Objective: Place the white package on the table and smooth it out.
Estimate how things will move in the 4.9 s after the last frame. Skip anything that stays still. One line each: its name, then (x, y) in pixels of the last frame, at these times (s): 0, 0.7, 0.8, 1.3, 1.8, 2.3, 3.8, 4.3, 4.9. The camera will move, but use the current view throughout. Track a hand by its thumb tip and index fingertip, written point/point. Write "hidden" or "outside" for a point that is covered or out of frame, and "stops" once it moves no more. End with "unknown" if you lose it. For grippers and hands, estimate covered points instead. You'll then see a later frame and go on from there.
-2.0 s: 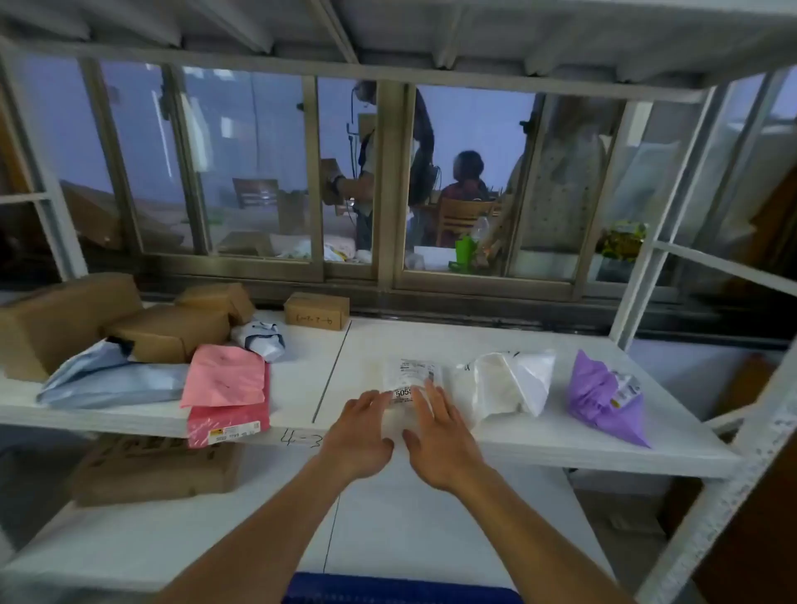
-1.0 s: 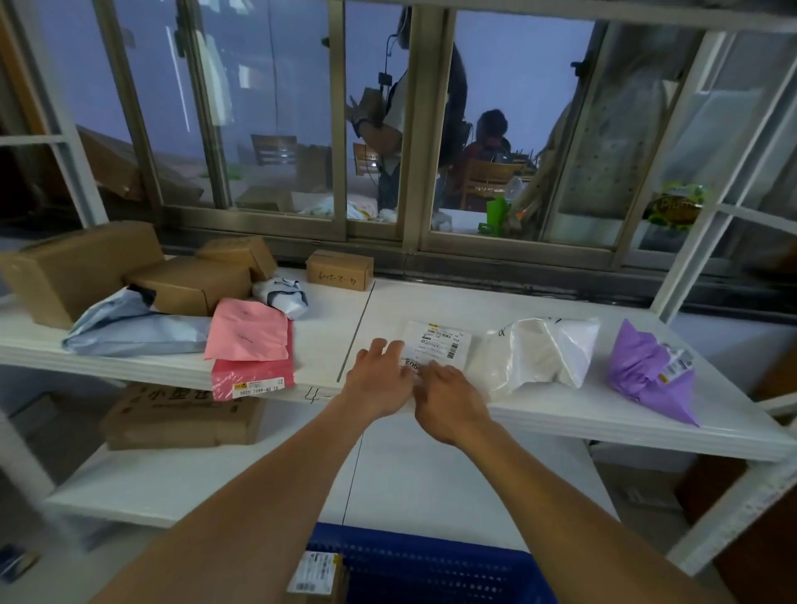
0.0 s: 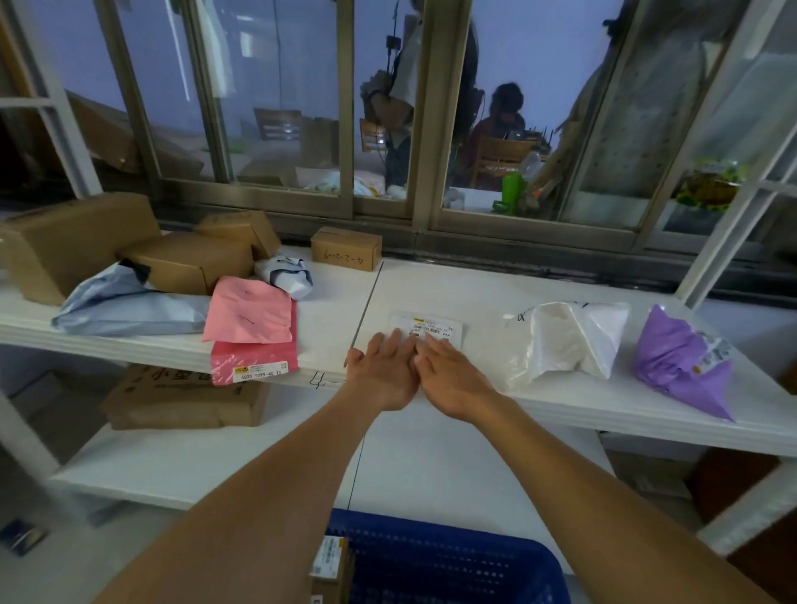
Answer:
small white labeled package: (425, 334) (425, 333) (426, 332) (426, 333) (424, 329) (424, 333) (434, 343) (408, 341) (408, 341)
large white package: (567, 340) (567, 340) (567, 340) (567, 340) (567, 340) (567, 340) (552, 345) (543, 348) (518, 359)
left hand: (413, 360)/(412, 333) (407, 373)/(407, 337) (404, 374)/(407, 338) (406, 374)/(408, 337) (408, 370)/(405, 333) (406, 372)/(402, 337) (447, 347)/(425, 326) (538, 326)/(519, 306) (502, 356)/(500, 325)
right hand: (419, 355)/(417, 340) (414, 347)/(421, 331) (415, 347)/(422, 331) (415, 348)/(422, 331) (405, 329)/(415, 322) (391, 331)/(406, 334) (553, 314)/(561, 294) (557, 337)/(556, 319) (539, 367)/(539, 346)

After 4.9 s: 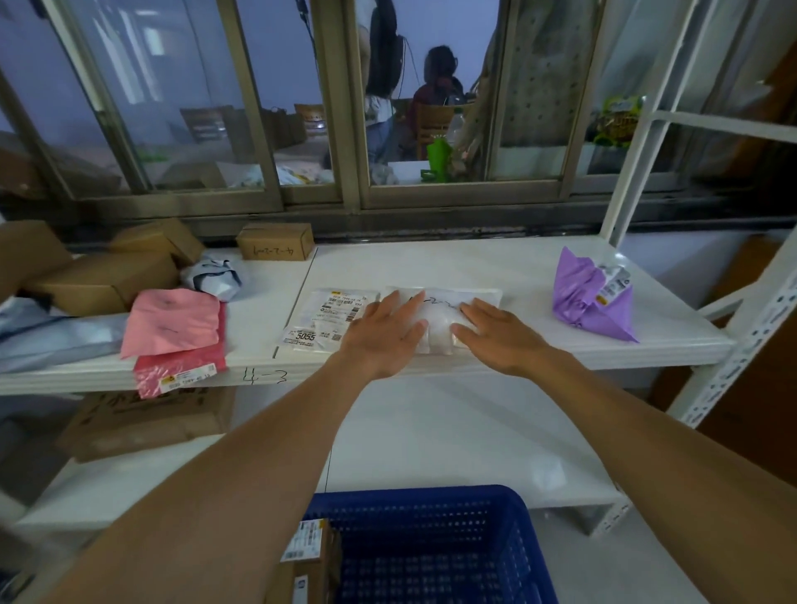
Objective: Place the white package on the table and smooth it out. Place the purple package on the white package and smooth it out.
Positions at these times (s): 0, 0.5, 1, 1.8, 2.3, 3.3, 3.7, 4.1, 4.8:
purple package: (594, 295) (594, 295) (594, 295) (594, 295) (594, 295) (594, 295) (594, 295) (594, 295) (580, 281)
right hand: (457, 324)/(462, 305) (433, 315)/(429, 295) (438, 317)/(431, 296) (426, 300)/(426, 281) (448, 308)/(449, 290) (448, 316)/(448, 296) (450, 316)/(455, 296) (450, 317)/(470, 298) (558, 307)/(578, 264)

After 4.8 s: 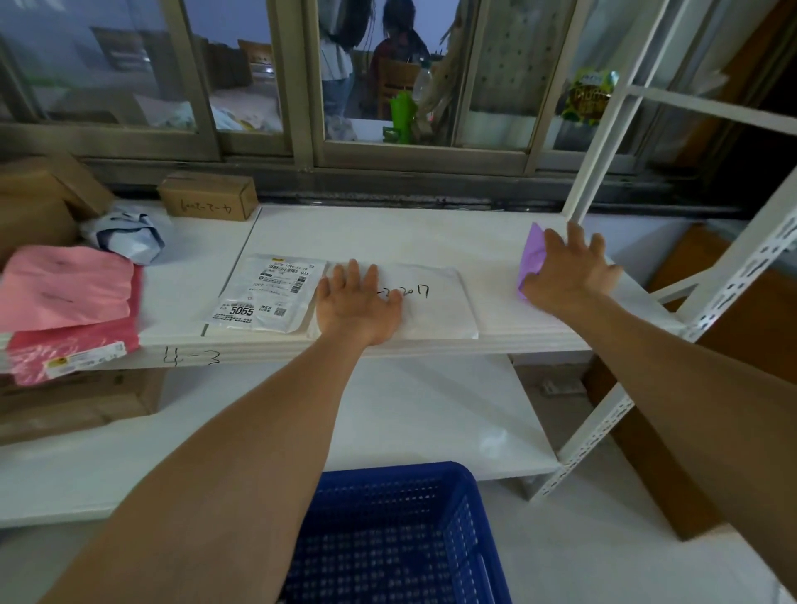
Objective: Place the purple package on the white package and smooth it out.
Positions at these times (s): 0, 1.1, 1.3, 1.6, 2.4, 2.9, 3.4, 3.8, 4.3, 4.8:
large white package: (408, 303) (403, 301) (404, 306) (402, 318) (403, 293) stops
purple package: (548, 259) (473, 241) (426, 236) (394, 255) (395, 278) (375, 273) (366, 286) (376, 286) (377, 285) (374, 298)
left hand: (394, 290)/(369, 262) (395, 289)/(371, 264) (394, 289)/(368, 266) (382, 288)/(360, 271) (346, 249)/(348, 258) (323, 281)/(327, 293) (355, 259)/(355, 235) (358, 282)/(354, 263) (367, 323)/(354, 273) (375, 316)/(345, 270)
right hand: (525, 286)/(548, 241) (488, 242)/(491, 218) (448, 239)/(443, 217) (401, 271)/(408, 242) (375, 346)/(349, 308) (397, 319)/(402, 332) (380, 265)/(368, 249) (384, 297)/(376, 293) (363, 297)/(361, 281) (393, 285)/(404, 265)

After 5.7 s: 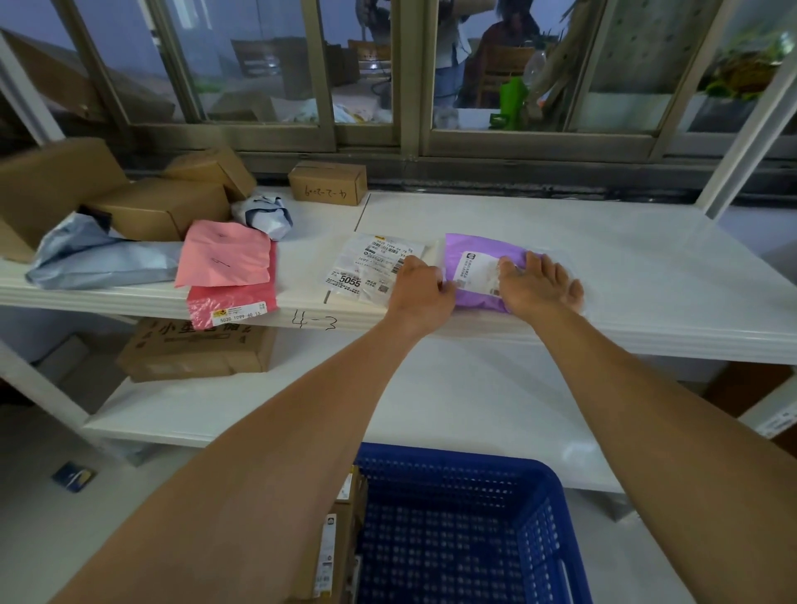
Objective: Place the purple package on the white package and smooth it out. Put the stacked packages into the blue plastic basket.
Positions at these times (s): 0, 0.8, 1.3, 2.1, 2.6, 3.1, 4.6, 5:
small white labeled package: (371, 269) (371, 269) (371, 269) (371, 269) (371, 269) (371, 269) (436, 231) (506, 259)
purple package: (483, 271) (475, 274) (482, 292) (496, 293) (487, 297) (491, 297) (527, 299) (623, 296)
left hand: (449, 282)/(440, 298) (420, 278)/(422, 252) (458, 276)/(433, 251) (477, 287)/(460, 263) (476, 291)/(462, 262) (494, 324)/(478, 268) (408, 250)/(416, 232) (481, 290)/(492, 268)
right hand: (509, 262)/(531, 255) (516, 247)/(528, 262) (501, 254)/(511, 273) (543, 266)/(534, 274) (500, 269)/(491, 260) (506, 271)/(507, 259) (529, 273)/(578, 271) (632, 272)/(655, 286)

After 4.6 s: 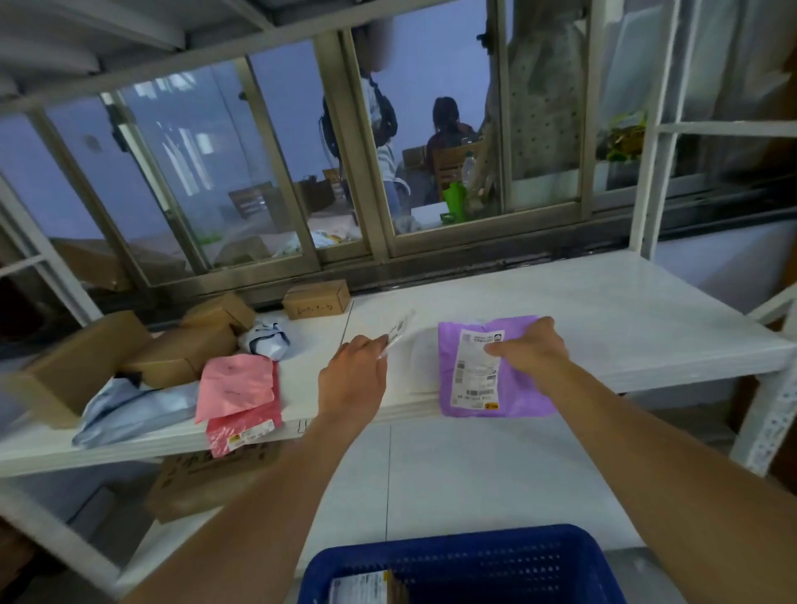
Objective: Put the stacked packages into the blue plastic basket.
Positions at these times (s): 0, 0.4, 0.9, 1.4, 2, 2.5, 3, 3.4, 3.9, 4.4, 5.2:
small white labeled package: (396, 334) (458, 341) (456, 374) (445, 326) (432, 269) (428, 281) (436, 302) (435, 328) (450, 414) (482, 475) (508, 564)
large white package: (425, 361) (425, 361) (425, 361) (425, 361) (473, 312) (474, 322) (500, 362) (512, 403) (526, 486) (550, 516) (566, 590)
purple package: (493, 367) (570, 349) (470, 329) (460, 352) (452, 324) (437, 331) (455, 358) (458, 392) (471, 484) (501, 542) outside
left hand: (380, 351)/(386, 334) (452, 368)/(458, 347) (430, 375)/(436, 362) (425, 336)/(406, 343) (428, 326)/(405, 325) (432, 353)/(415, 343) (456, 384)/(432, 370) (458, 420)/(437, 406) (457, 495)/(455, 485) (481, 548)/(486, 545) outside
right hand: (487, 346)/(529, 335) (567, 328)/(595, 334) (476, 297)/(499, 308) (506, 321)/(555, 324) (501, 302)/(508, 296) (476, 355)/(495, 330) (490, 384)/(506, 362) (499, 421)/(514, 395) (511, 500)/(524, 471) (537, 555)/(548, 539) outside

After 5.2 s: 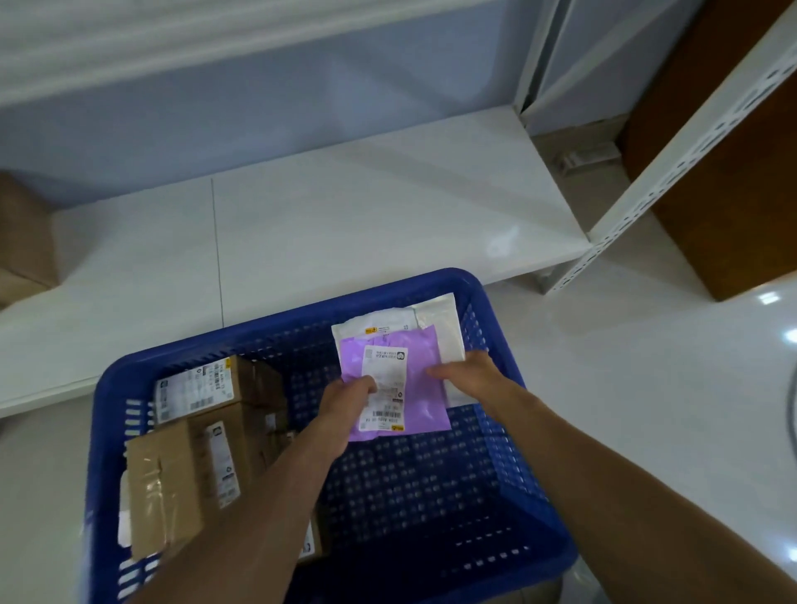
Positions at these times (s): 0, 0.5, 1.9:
small white labeled package: (376, 324) (385, 345) (395, 349)
large white package: (441, 341) (442, 358) (442, 366)
purple package: (394, 382) (402, 397) (409, 386)
right hand: (425, 373)/(441, 369) (438, 386)/(446, 378) (430, 392)/(453, 381)

